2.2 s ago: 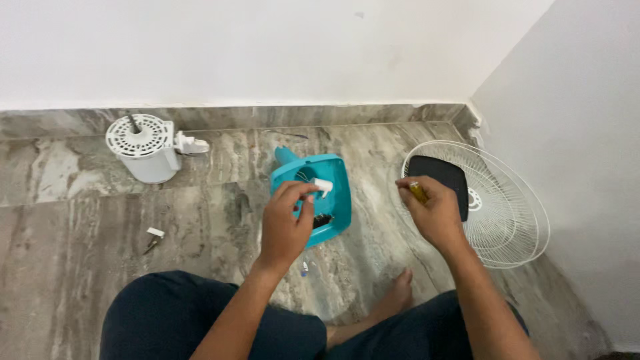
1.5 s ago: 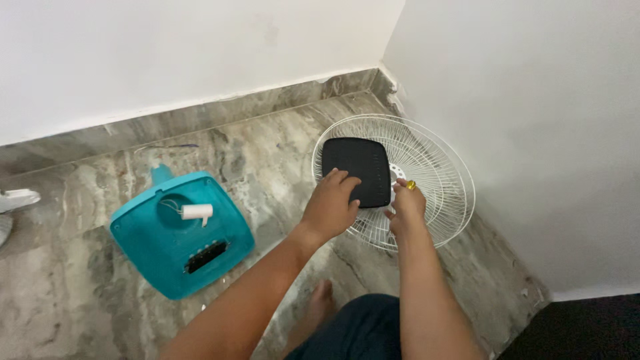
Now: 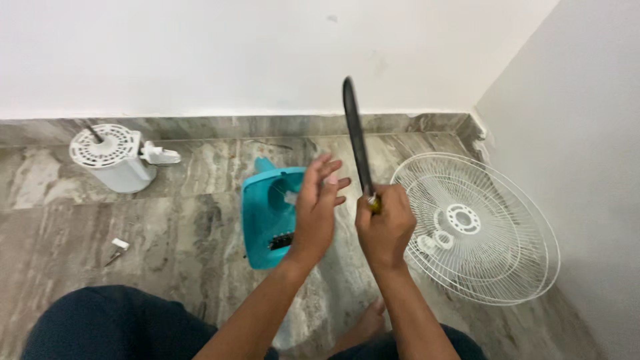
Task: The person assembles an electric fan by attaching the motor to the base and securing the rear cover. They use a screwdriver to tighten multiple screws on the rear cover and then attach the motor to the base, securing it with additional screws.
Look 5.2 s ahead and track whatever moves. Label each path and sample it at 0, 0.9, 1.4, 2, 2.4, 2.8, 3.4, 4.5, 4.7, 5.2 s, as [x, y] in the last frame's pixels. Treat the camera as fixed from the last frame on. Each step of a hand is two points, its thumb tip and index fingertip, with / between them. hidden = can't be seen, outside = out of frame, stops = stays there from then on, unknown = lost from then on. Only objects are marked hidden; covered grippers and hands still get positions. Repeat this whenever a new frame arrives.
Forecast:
black vented cover plate: [357, 138] [272, 223] [300, 238] [290, 203] [291, 202] [285, 206] [283, 208] [264, 203] stops
teal fan base: [274, 215] [274, 215] [274, 215] [274, 215] [274, 215] [274, 215] [260, 161] [233, 148] [213, 147] hidden
yellow screwdriver: [374, 203] [343, 233] [351, 228] [337, 205] [330, 203] [331, 204] [326, 207] [314, 202] [317, 198] [327, 206]
left hand: [333, 181]/[328, 156] [240, 248]/[232, 223] [257, 240]/[237, 198] [256, 210]/[253, 195] [253, 222]/[225, 188] [257, 224]/[229, 193] [254, 225]/[231, 193] [234, 214]/[209, 187] [230, 212]/[207, 183] [230, 210]/[211, 184]
right hand: [366, 193]/[372, 191] [322, 245]/[327, 243] [334, 233]/[330, 219] [318, 203]/[328, 196] [313, 200]/[324, 190] [315, 202]/[327, 191] [310, 204]/[324, 191] [299, 196]/[314, 175] [303, 192]/[313, 170] [309, 194]/[316, 175]

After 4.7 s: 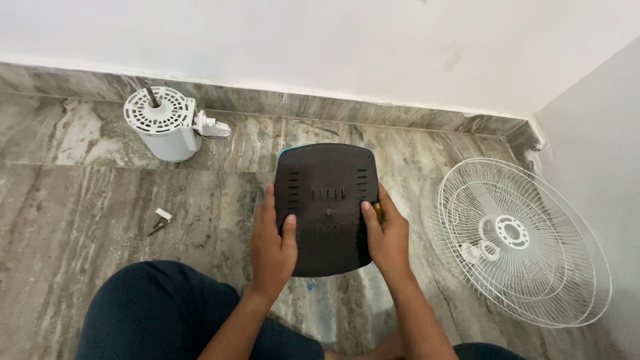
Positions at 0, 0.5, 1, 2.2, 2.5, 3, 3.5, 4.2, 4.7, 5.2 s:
black vented cover plate: [327, 210] [329, 213] [332, 214] [321, 208] [320, 235] [342, 220] [339, 209] [341, 229] [343, 239] [348, 261]
teal fan base: [290, 149] hidden hidden [327, 165] [312, 188] [337, 177] [339, 154] [341, 180] hidden hidden
yellow screwdriver: [378, 211] [389, 222] [391, 218] [400, 217] [374, 220] [404, 218] [403, 206] [417, 217] [428, 244] [422, 251]
left hand: [291, 216]/[270, 183] [291, 214]/[273, 184] [302, 213]/[276, 179] [287, 165]/[270, 139] [354, 211]/[342, 179] [325, 178]/[320, 179] [287, 169]/[300, 174] [304, 185]/[298, 176] [276, 231]/[275, 239] [300, 253]/[282, 224]
right hand: [364, 204]/[375, 181] [372, 206]/[379, 186] [376, 206]/[376, 193] [378, 211]/[378, 201] [355, 220]/[355, 205] [375, 220]/[382, 204] [392, 202]/[383, 201] [393, 216]/[402, 205] [410, 233]/[410, 226] [402, 240]/[393, 233]

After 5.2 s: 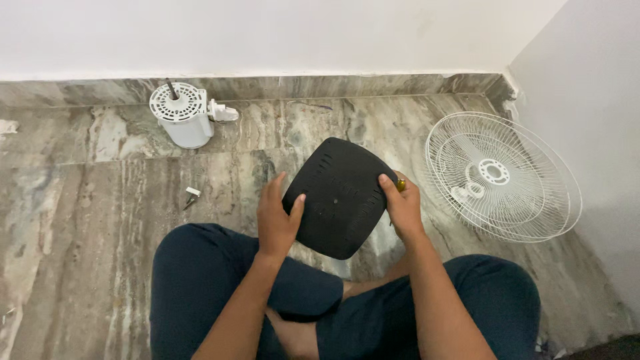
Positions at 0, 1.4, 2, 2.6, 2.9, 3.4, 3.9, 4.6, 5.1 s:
black vented cover plate: [340, 198] [353, 166] [353, 162] stops
yellow screwdriver: [401, 184] [393, 184] [395, 178] [381, 179] [283, 181] [207, 166] [246, 160] [313, 150] [371, 154]
small silver screw: hidden hidden hidden hidden hidden hidden hidden [301, 146] [345, 149]
left hand: [300, 196]/[283, 174] [325, 181]/[315, 146] [326, 191]/[328, 165] [280, 175]/[260, 147] [197, 170]/[192, 158] [184, 166]/[162, 163] [185, 170]/[161, 163] [300, 147]/[300, 143] [344, 153]/[342, 147]
right hand: [383, 176]/[377, 174] [382, 181]/[392, 182] [386, 178]/[393, 171] [371, 174]/[374, 168] [271, 180]/[272, 174] [201, 170]/[197, 161] [200, 176]/[198, 171] [306, 151]/[308, 148] [353, 158]/[353, 150]

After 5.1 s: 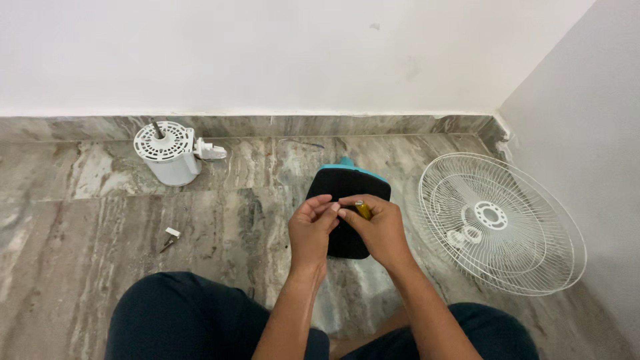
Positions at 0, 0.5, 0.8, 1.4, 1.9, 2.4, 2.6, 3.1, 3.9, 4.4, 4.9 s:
black vented cover plate: [346, 208] [346, 208] [349, 211] [358, 230] [376, 230] [381, 233] [380, 235] [377, 234] [373, 219] [362, 213] [363, 216]
teal fan base: [348, 166] [348, 166] [352, 169] [341, 183] [333, 198] [336, 200] [336, 202] [335, 201] [342, 233] [333, 235] [329, 240]
yellow screwdriver: [363, 209] [369, 200] [371, 195] [372, 190] [370, 188] [359, 194] [357, 195] [361, 196] [390, 135] [373, 144] [371, 147]
small silver screw: [335, 203] [346, 197] [349, 191] [350, 186] [349, 186] hidden hidden hidden [338, 161] [338, 161] [332, 161]
left hand: [335, 206]/[332, 200] [331, 203]/[329, 192] [324, 198]/[316, 176] [342, 200]/[337, 178] [345, 200]/[340, 177] [346, 202]/[343, 178] [347, 202]/[344, 179] [347, 204]/[343, 178] [339, 180]/[334, 158] [330, 174]/[325, 152] [330, 176]/[327, 154]
right hand: [343, 212]/[343, 204] [350, 200]/[349, 197] [353, 193]/[352, 190] [353, 188]/[352, 185] [353, 188]/[352, 185] [352, 191]/[353, 182] [350, 190]/[354, 185] [349, 192]/[355, 188] [377, 136]/[376, 127] [367, 145]/[365, 141] [363, 151]/[361, 145]

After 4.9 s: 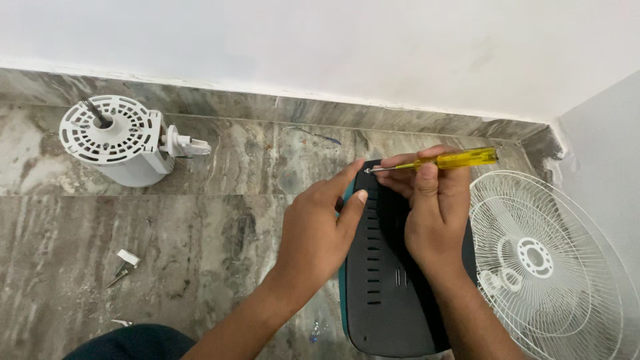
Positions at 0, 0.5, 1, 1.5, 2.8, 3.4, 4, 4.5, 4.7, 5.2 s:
black vented cover plate: [405, 258] [415, 259] [418, 261] [420, 262] [415, 258] [421, 258] [418, 263] stops
teal fan base: [343, 274] [350, 265] [354, 269] [355, 269] [350, 269] [357, 269] [352, 273] stops
yellow screwdriver: [440, 161] [429, 162] [437, 163] [434, 174] [435, 173] [436, 169] [433, 172] [441, 174] stops
small silver screw: [367, 171] [367, 171] [373, 173] [373, 175] [371, 172] [374, 173] [372, 176] [378, 181] stops
left hand: [365, 196]/[361, 159] [369, 197]/[363, 160] [372, 202]/[365, 165] [374, 202]/[366, 160] [372, 200]/[365, 159] [374, 201]/[367, 159] [373, 207]/[366, 166] [379, 212]/[372, 169] stops
right hand: [428, 166]/[421, 153] [403, 169]/[440, 136] [410, 171]/[501, 145] [407, 180]/[488, 157] [413, 179]/[493, 158] [432, 178]/[498, 151] [428, 180]/[490, 150] [426, 177]/[489, 167] [436, 184]/[488, 171] [430, 185]/[496, 164]

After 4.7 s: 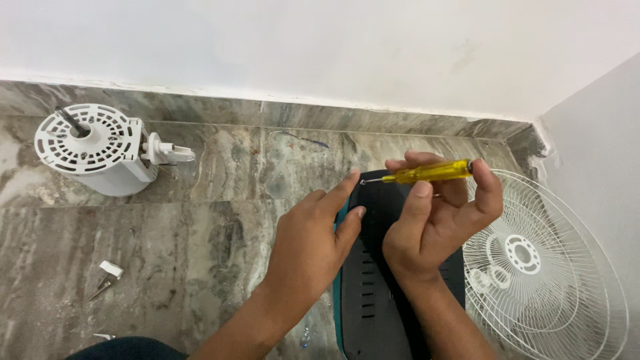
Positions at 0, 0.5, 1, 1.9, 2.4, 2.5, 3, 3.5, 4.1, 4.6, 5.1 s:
black vented cover plate: [402, 267] [402, 267] [403, 269] [405, 270] [403, 268] [403, 267] [404, 268] [400, 261] [412, 266] [417, 268] [405, 261]
teal fan base: [338, 280] [338, 280] [339, 281] [341, 282] [339, 282] [339, 282] [341, 281] [339, 277] [340, 309] [347, 316] [337, 303]
yellow screwdriver: [422, 174] [420, 178] [422, 171] [422, 177] [425, 179] [421, 177] [420, 175] [418, 168] [435, 161] [452, 163] [462, 150]
small silver screw: [362, 182] [363, 183] [364, 184] [366, 185] [365, 183] [365, 182] [365, 182] [362, 178] [378, 176] [411, 179] [419, 172]
left hand: [362, 213]/[356, 169] [362, 212]/[356, 168] [363, 215]/[356, 171] [364, 215]/[357, 170] [364, 214]/[359, 171] [363, 212]/[358, 171] [363, 213]/[357, 168] [362, 207]/[354, 166] [370, 203]/[368, 165] [388, 198]/[391, 168] [386, 186]/[392, 156]
right hand: [419, 185]/[469, 170] [413, 186]/[477, 163] [406, 176]/[480, 156] [412, 184]/[475, 164] [425, 181]/[477, 164] [424, 182]/[470, 167] [422, 184]/[470, 166] [418, 178]/[467, 158] [420, 171]/[480, 148] [435, 173]/[484, 143] [461, 160]/[496, 123]

